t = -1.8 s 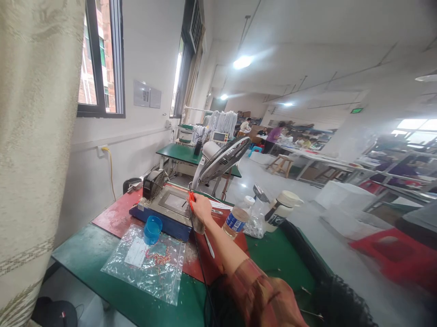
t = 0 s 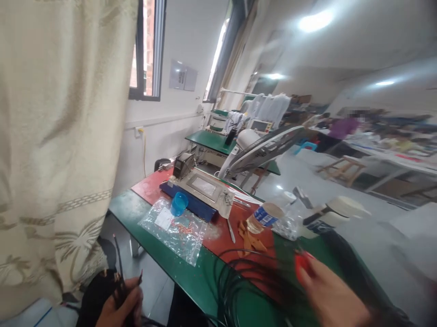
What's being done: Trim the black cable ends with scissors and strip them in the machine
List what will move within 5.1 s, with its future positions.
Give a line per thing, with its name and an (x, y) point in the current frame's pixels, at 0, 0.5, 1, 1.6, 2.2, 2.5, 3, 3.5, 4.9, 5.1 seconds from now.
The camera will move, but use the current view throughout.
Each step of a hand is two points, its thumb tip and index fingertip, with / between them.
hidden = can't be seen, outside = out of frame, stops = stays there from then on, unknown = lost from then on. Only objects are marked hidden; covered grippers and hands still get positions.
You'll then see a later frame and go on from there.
red-handled scissors: (302, 263) (227, 280) (183, 275) (188, 290) (191, 279) (199, 263) (184, 283) (165, 309) (185, 281) (185, 283)
small bunch of black cables: hidden (142, 284) (144, 281) (153, 266) (158, 259) (160, 265) (147, 287) (129, 317) (154, 280) (154, 280)
right hand: (285, 251)/(281, 250) (213, 275)/(210, 270) (174, 261)/(176, 273) (179, 287)/(189, 294) (184, 275)/(200, 286) (186, 253)/(185, 271) unknown

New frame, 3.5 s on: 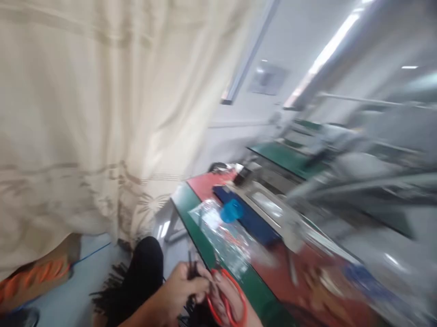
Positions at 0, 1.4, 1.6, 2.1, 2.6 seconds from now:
red-handled scissors: (223, 289) (244, 280) stops
small bunch of black cables: (193, 273) (212, 260) stops
left hand: (212, 281)/(211, 285) (226, 269)/(223, 276) (227, 270)/(225, 273) (224, 269)/(224, 272) (223, 269)/(223, 272)
right hand: (216, 275)/(213, 298) (238, 265)/(231, 276) (237, 267)/(230, 282) (243, 266)/(232, 288) (241, 265)/(233, 286)

